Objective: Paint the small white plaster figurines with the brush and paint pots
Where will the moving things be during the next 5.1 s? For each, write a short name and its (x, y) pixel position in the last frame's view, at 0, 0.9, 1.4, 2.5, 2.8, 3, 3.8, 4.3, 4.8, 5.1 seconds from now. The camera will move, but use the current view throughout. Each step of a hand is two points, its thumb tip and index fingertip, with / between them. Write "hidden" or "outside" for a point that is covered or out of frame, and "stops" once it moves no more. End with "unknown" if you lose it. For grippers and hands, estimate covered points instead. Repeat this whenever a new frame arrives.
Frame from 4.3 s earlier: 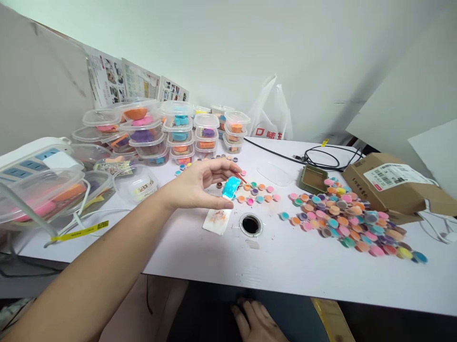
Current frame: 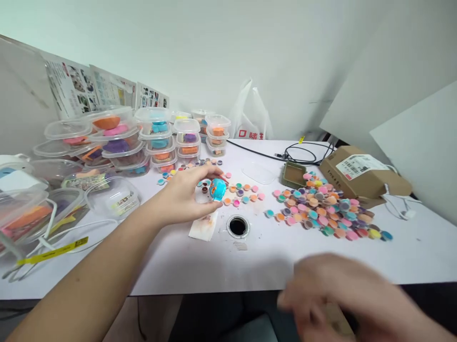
small blue-painted plaster figurine: (218, 190) (225, 190) (218, 183) (216, 186) (214, 184) (215, 185) (214, 182) (218, 184) (211, 178) (213, 176)
thin red paintbrush: (224, 179) (233, 180) (248, 151) (237, 181) (237, 180) (237, 179) (235, 172) (235, 177) (233, 181) (233, 182)
left hand: (218, 201)/(223, 176) (227, 201)/(235, 176) (223, 198)/(221, 167) (222, 200)/(225, 180) (223, 198)/(224, 181) (223, 199)/(223, 180) (217, 198)/(216, 164) (223, 199)/(222, 175) (219, 191)/(218, 169) (219, 191)/(218, 168)

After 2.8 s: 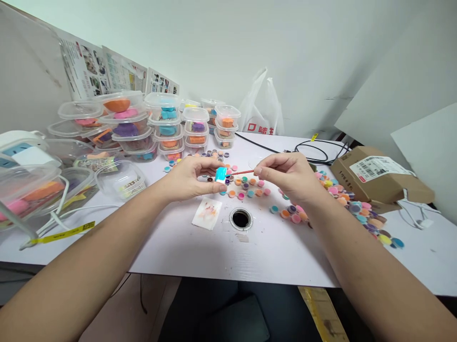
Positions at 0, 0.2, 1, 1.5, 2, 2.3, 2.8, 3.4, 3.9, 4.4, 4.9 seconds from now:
thin red paintbrush: (244, 172) (244, 171) (243, 163) (243, 169) (240, 172) (241, 173) (244, 171) (245, 159) (245, 170) (242, 172) (241, 174)
left hand: (228, 189)/(231, 173) (228, 190)/(230, 172) (223, 189)/(223, 155) (229, 190)/(229, 166) (226, 181)/(226, 160) (225, 182)/(225, 159) (225, 181)/(224, 159) (222, 187)/(228, 162) (219, 188)/(229, 163) (221, 189)/(229, 163) (219, 182)/(225, 158)
right hand: (252, 170)/(256, 176) (253, 168)/(257, 174) (260, 165)/(263, 164) (250, 167)/(254, 168) (249, 177)/(252, 175) (249, 177)/(250, 176) (252, 173)/(255, 172) (261, 159)/(268, 162) (251, 166)/(256, 165) (246, 166)/(252, 166) (246, 171)/(248, 172)

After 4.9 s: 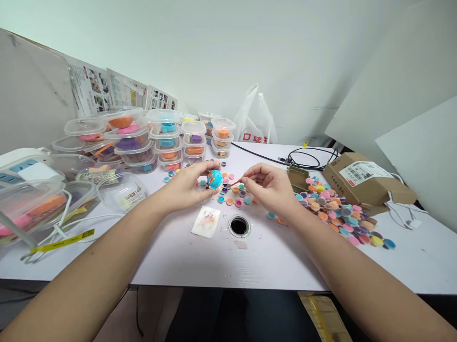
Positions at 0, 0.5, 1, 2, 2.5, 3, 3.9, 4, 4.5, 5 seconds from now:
small blue-painted plaster figurine: (215, 179) (213, 177) (215, 176) (220, 184) stops
thin red paintbrush: (237, 182) (232, 187) (241, 178) (236, 180) (238, 173) (241, 175) (239, 178) (240, 176) (242, 173) (248, 195)
left hand: (217, 191)/(222, 167) (213, 187)/(222, 165) (212, 187)/(220, 166) (218, 195)/(228, 178) (218, 197)/(228, 178) (220, 198)/(229, 179) (220, 199)/(230, 180) (220, 199)/(230, 181) (219, 199)/(228, 177) (218, 199)/(224, 177)
right hand: (242, 180)/(244, 180) (234, 193)/(227, 195) (246, 177)/(246, 174) (240, 174)/(245, 171) (245, 170)/(248, 168) (247, 170)/(250, 169) (243, 172)/(246, 172) (245, 170)/(248, 170) (250, 167)/(253, 167) (244, 177)/(249, 186)

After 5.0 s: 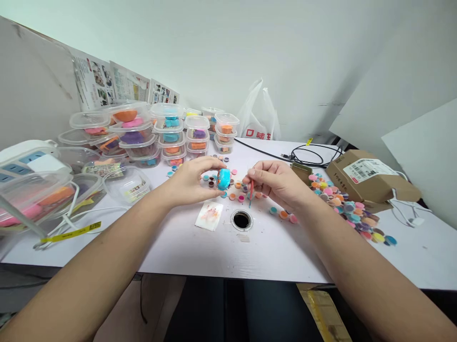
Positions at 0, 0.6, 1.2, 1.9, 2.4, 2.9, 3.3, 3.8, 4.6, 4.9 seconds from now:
small blue-painted plaster figurine: (224, 180) (221, 177) (223, 171) (226, 176) (226, 191) (221, 182) (216, 166) (217, 168) (222, 171) (222, 170)
thin red paintbrush: (251, 189) (244, 209) (233, 182) (243, 211) (252, 220) (254, 199) (232, 189) (226, 187) (235, 163) (232, 167)
left hand: (222, 192)/(227, 172) (224, 191)/(217, 172) (230, 189)/(232, 159) (229, 189)/(231, 173) (228, 205)/(233, 192) (223, 191)/(226, 165) (220, 173)/(217, 157) (223, 174)/(221, 162) (225, 177)/(223, 164) (225, 176)/(221, 157)
right hand: (248, 171)/(253, 180) (225, 192)/(225, 188) (227, 188)/(230, 173) (225, 190)/(224, 185) (227, 200)/(226, 201) (236, 180)/(237, 170) (230, 173)/(234, 176) (222, 182)/(223, 185) (249, 174)/(244, 165) (243, 181)/(235, 169)

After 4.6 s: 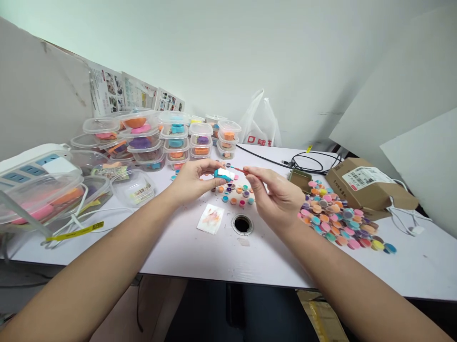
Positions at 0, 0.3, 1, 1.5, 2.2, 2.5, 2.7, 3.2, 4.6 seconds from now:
thin red paintbrush: (238, 169) (235, 173) (226, 183) (238, 172) (241, 169) (241, 171) (241, 168) (244, 166) (233, 177)
left hand: (227, 182)/(225, 170) (228, 181)/(224, 162) stops
right hand: (250, 179)/(246, 171) (244, 187)/(238, 175) (232, 197)/(224, 189) (253, 171)/(249, 169) (255, 165)/(251, 167) (253, 167)/(250, 169) (256, 165)/(252, 167) (259, 163)/(254, 165) (240, 189)/(234, 182)

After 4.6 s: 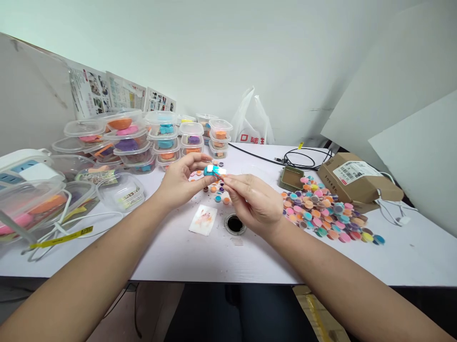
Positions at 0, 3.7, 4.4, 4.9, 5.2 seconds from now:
small blue-painted plaster figurine: (215, 171) (207, 167) stops
thin red paintbrush: (221, 178) hidden (219, 184) (214, 191) (221, 186)
left hand: (218, 179)/(214, 161) (209, 173)/(205, 155) stops
right hand: (229, 189)/(221, 182) (312, 274)/(285, 263) (218, 171)/(221, 190) (212, 185)/(221, 199) (219, 188)/(224, 199)

